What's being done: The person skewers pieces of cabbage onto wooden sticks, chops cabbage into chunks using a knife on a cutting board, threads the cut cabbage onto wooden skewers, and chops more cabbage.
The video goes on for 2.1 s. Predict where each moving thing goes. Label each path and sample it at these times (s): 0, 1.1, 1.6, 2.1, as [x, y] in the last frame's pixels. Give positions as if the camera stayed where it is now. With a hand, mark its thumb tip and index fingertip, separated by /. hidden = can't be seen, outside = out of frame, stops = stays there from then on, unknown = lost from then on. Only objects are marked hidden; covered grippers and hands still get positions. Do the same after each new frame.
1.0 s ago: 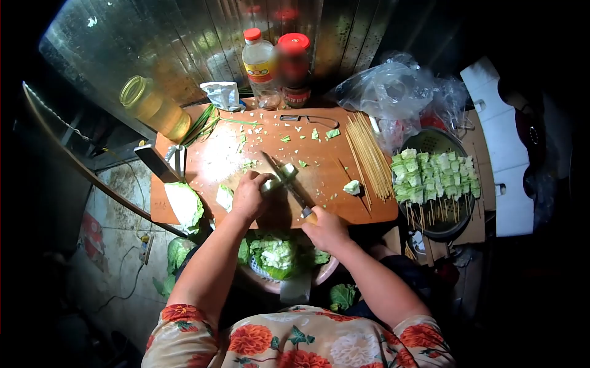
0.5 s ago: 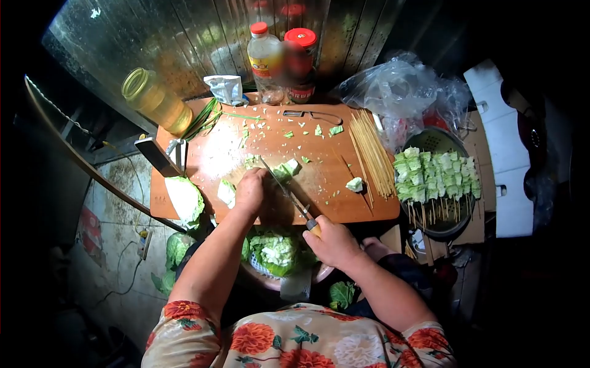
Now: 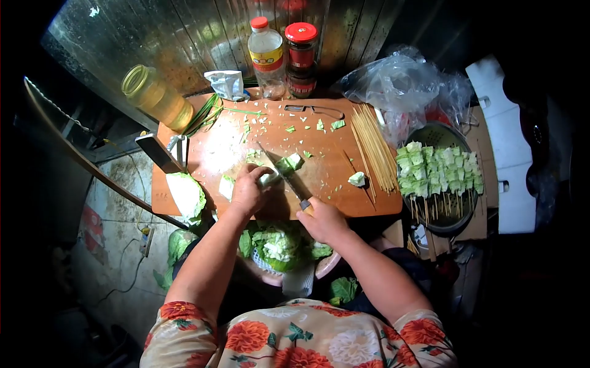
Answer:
strip of cabbage: [269, 178] [265, 178] [263, 177] [260, 169]
left hand: [269, 185]/[268, 172] [264, 186]/[258, 183] [262, 186]/[258, 182] [254, 176]/[253, 169]
right hand: [300, 214]/[309, 210] [290, 216]/[301, 216] [289, 221]/[297, 221] [284, 212]/[291, 211]

